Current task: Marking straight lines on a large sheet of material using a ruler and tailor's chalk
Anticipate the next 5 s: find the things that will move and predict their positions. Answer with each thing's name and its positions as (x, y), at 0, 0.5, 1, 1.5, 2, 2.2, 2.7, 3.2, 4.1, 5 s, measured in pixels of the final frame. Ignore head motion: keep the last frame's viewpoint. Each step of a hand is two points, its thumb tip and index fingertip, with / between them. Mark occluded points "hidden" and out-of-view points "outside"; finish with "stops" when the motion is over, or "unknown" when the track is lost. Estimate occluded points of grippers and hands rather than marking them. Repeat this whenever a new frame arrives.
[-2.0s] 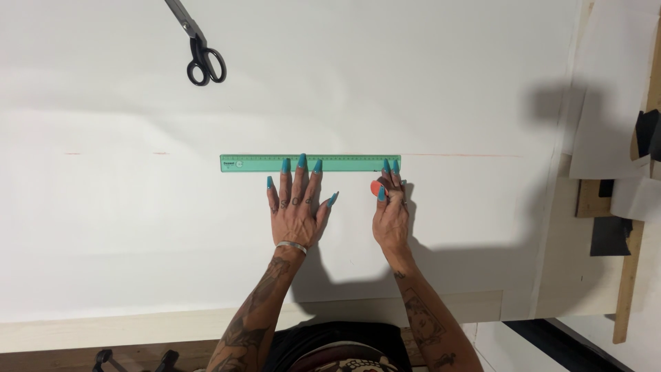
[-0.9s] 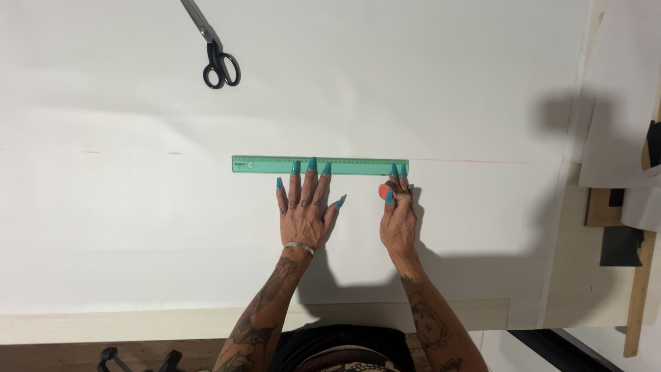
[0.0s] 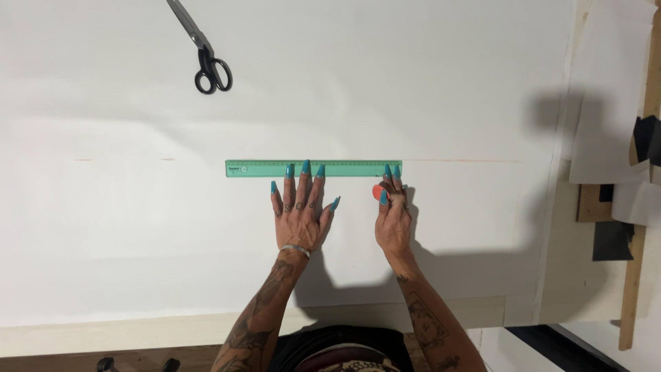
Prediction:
green plastic ruler: (314, 168) (313, 170) (313, 170) (307, 169) (302, 172) (304, 174) (305, 173) (306, 171) (300, 174) (301, 175)
orange tailor's chalk: (378, 192) (404, 173) (401, 158) (389, 159) (345, 159) (378, 159) (353, 160) (396, 161) (308, 159) (300, 157)
right hand: (382, 196)/(383, 192) (411, 181)/(412, 174) (408, 162)/(411, 156) (395, 159)/(398, 159) (357, 158)/(353, 156) (392, 159)/(388, 157) (363, 159)/(361, 157) (408, 156)/(408, 160) (314, 159)/(318, 155) (302, 158)/(312, 151)

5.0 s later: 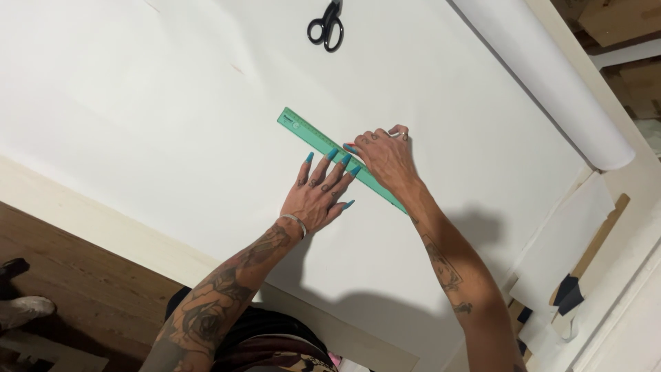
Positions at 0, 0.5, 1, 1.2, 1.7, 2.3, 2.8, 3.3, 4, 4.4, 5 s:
green plastic ruler: (344, 161) (342, 161) (336, 158) (335, 159) (336, 159) (349, 165) (309, 149) (223, 80) (221, 76) (223, 76) (225, 72)
orange tailor's chalk: (349, 146) (371, 163) (311, 119) (324, 131) (314, 122) (419, 203) (394, 279) (286, 184) (275, 144) (274, 142) (276, 137)
left hand: (349, 203)/(356, 171) (346, 203)/(352, 172) (347, 203)/(354, 172) (348, 203)/(354, 172) (347, 204)/(354, 173) (351, 206)/(358, 175) (305, 192)/(312, 156) (218, 125)/(228, 88) stops
right hand: (352, 148)/(361, 147) (375, 170)/(380, 167) (315, 123)/(321, 122) (331, 136)/(333, 137) (322, 126)/(324, 126) (424, 210)/(426, 206) (396, 294)/(403, 287) (289, 194)/(295, 188) (277, 150)/(275, 155) (274, 148)/(278, 147) (276, 143)/(278, 146)

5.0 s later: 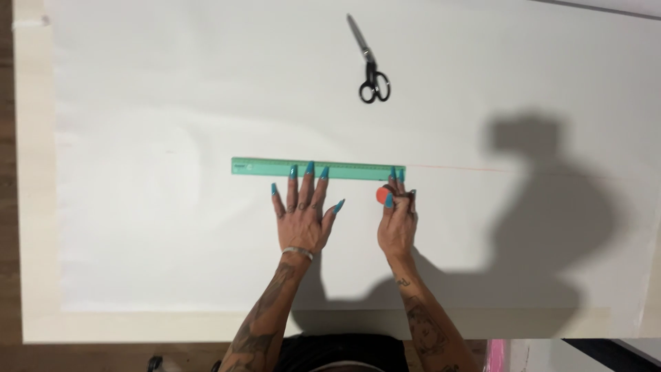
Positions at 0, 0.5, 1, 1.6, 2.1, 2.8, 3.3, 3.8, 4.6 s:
orange tailor's chalk: (382, 194) (382, 194) (379, 194) (405, 186) (393, 160) (361, 162) (371, 163) (385, 166) (368, 164)
right hand: (387, 200)/(386, 200) (386, 200)/(386, 199) (384, 199)/(385, 199) (410, 188)/(410, 186) (400, 163)/(404, 157) (368, 159)/(371, 161) (378, 166)/(382, 164) (391, 164)/(395, 166) (377, 167)/(381, 165)

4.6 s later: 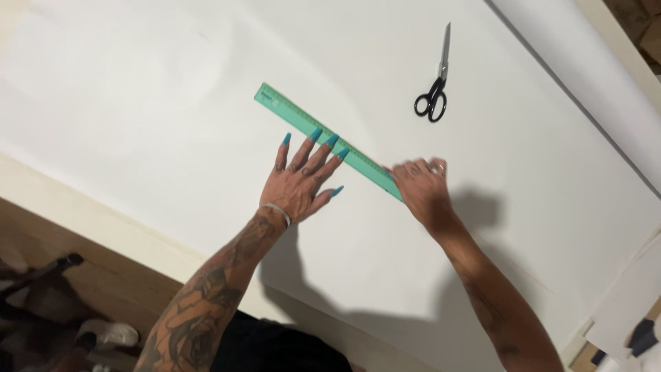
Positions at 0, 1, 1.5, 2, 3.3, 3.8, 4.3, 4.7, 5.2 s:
green plastic ruler: (333, 144) (330, 144) (331, 148) (331, 149) (283, 131) (181, 42) stops
orange tailor's chalk: (387, 169) (341, 131) (318, 116) (318, 118) (382, 299) (256, 129) (248, 119) stops
left hand: (338, 190)/(345, 155) (333, 191)/(341, 155) (334, 193)/(341, 157) (334, 193)/(340, 159) (286, 183)/(287, 138) (184, 101)/(190, 57) (182, 99)/(188, 50) stops
right hand: (394, 177)/(399, 177) (339, 135)/(350, 133) (320, 119)/(328, 120) (319, 122)/(328, 119) (383, 315)/(391, 301) (260, 136)/(262, 139) (247, 127)/(254, 127) (246, 124)/(252, 126) (249, 129)/(255, 129)

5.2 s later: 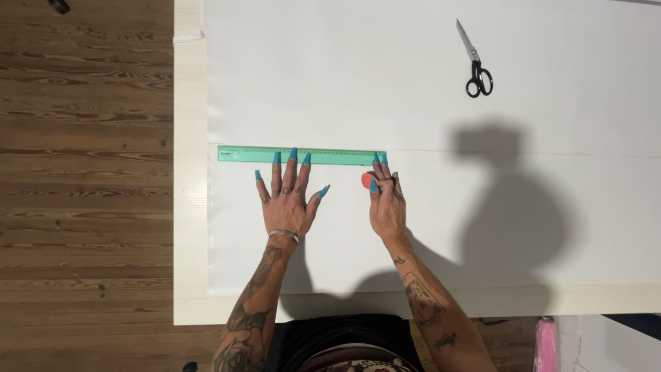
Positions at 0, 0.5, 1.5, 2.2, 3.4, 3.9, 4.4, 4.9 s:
orange tailor's chalk: (367, 180) (366, 179) (366, 177) (367, 178) (388, 153) (377, 146) (364, 145) (383, 147)
right hand: (372, 185)/(372, 183) (370, 183)/(372, 182) (369, 183)/(371, 182) (370, 183)/(372, 183) (393, 162)/(393, 159) (384, 150)/(386, 144) (369, 148)/(374, 147) (388, 151)/(394, 149)

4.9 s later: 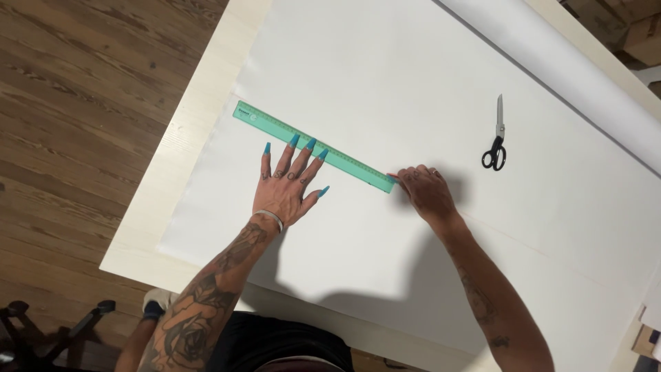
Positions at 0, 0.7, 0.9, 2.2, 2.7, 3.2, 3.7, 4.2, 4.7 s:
orange tailor's chalk: (395, 176) (395, 178) (384, 173) (321, 136) (345, 149) (286, 120) (315, 137) (257, 109) (318, 131)
right hand: (397, 182)/(403, 182) (397, 183)/(403, 182) (386, 179)/(392, 178) (321, 141)/(332, 141) (347, 154)/(358, 154) (286, 125)/(298, 122) (319, 142)/(327, 140) (260, 112)/(270, 111) (319, 130)/(328, 132)

